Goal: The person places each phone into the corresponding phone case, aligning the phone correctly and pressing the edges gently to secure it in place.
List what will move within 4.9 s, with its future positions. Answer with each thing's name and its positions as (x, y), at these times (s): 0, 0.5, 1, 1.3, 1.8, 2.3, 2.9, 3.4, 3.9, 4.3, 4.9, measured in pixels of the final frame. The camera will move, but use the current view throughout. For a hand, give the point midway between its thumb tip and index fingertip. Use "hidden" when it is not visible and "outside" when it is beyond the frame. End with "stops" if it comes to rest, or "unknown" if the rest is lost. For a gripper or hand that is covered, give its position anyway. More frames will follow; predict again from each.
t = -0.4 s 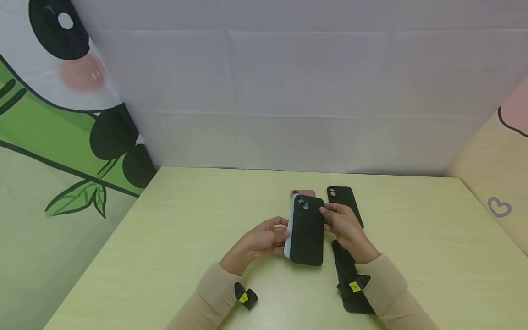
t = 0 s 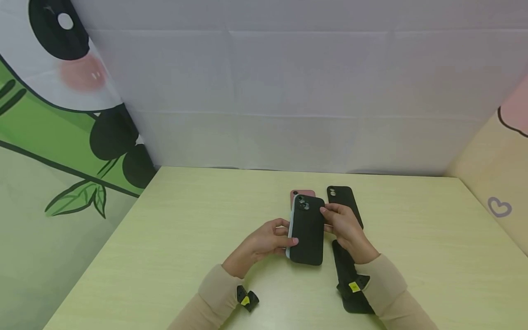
black phone case with diagonal lens holes: (307, 229) (307, 229) (307, 229) (307, 230) (306, 232) (309, 229) (311, 224) (306, 219) stops
left hand: (288, 235) (288, 235) (288, 234) (289, 234) (288, 233) (289, 234) (288, 241) (279, 227) (278, 226) (277, 226) (272, 218)

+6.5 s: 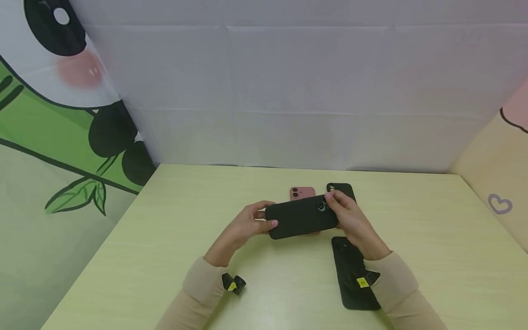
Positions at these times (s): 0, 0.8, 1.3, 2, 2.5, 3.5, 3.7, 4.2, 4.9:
black phone case with diagonal lens holes: (301, 216) (306, 213) (307, 214) (306, 214) (306, 214) (307, 203) (307, 200) (311, 211) (299, 197)
left hand: (271, 215) (273, 204) (274, 205) (273, 203) (269, 203) (273, 207) (275, 207) (286, 220) (281, 211)
right hand: (316, 197) (317, 190) (319, 192) (319, 193) (317, 193) (325, 183) (324, 187) (325, 191) (304, 209)

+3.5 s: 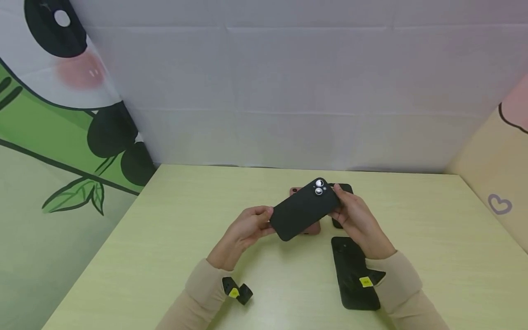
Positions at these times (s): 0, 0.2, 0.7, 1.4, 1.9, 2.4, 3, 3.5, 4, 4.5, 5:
black phone case with diagonal lens holes: (304, 209) (303, 206) (307, 217) (296, 203) (297, 203) (289, 214) (274, 217) (270, 216) (269, 219) stops
left hand: (269, 212) (271, 212) (282, 225) (277, 217) (278, 213) (266, 187) (255, 189) (252, 192) stops
right hand: (322, 189) (321, 193) (322, 197) (301, 215) (301, 222) (298, 228) (279, 231) (274, 230) (273, 238) (273, 240) (273, 234)

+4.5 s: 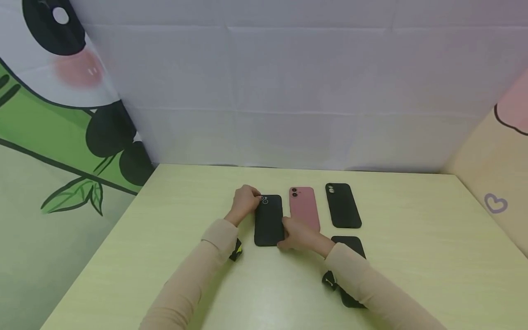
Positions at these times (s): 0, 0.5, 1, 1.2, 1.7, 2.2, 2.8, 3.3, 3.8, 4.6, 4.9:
left hand: (254, 196) (254, 195) (264, 195) (274, 199) (311, 229) (331, 253) (334, 257) (333, 259) (330, 258) stops
right hand: (274, 239) (274, 233) (303, 206) (317, 199) (332, 195) (333, 198) (327, 203) (334, 201) (333, 202) (336, 201) (345, 195)

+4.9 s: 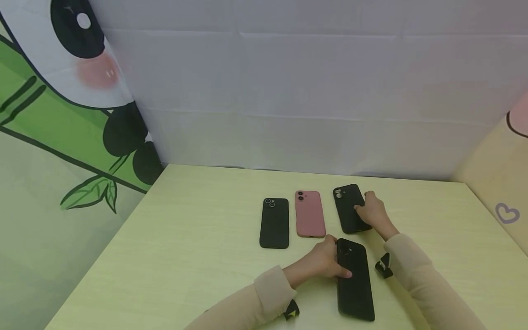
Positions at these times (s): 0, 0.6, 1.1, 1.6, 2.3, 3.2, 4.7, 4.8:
black phone case with vertical lens holes: (352, 208) (351, 205) (354, 196) (356, 189) (342, 204) (330, 215) (315, 220) (315, 220)
black phone: (355, 279) (349, 275) (336, 254) (326, 228) (316, 210) (312, 215) (311, 221) (311, 221)
left hand: (336, 258) (335, 254) (322, 239) (309, 217) (297, 201) (295, 204) (293, 209) (293, 209)
right hand: (353, 200) (354, 197) (358, 190) (360, 184) (345, 198) (333, 209) (319, 215) (319, 215)

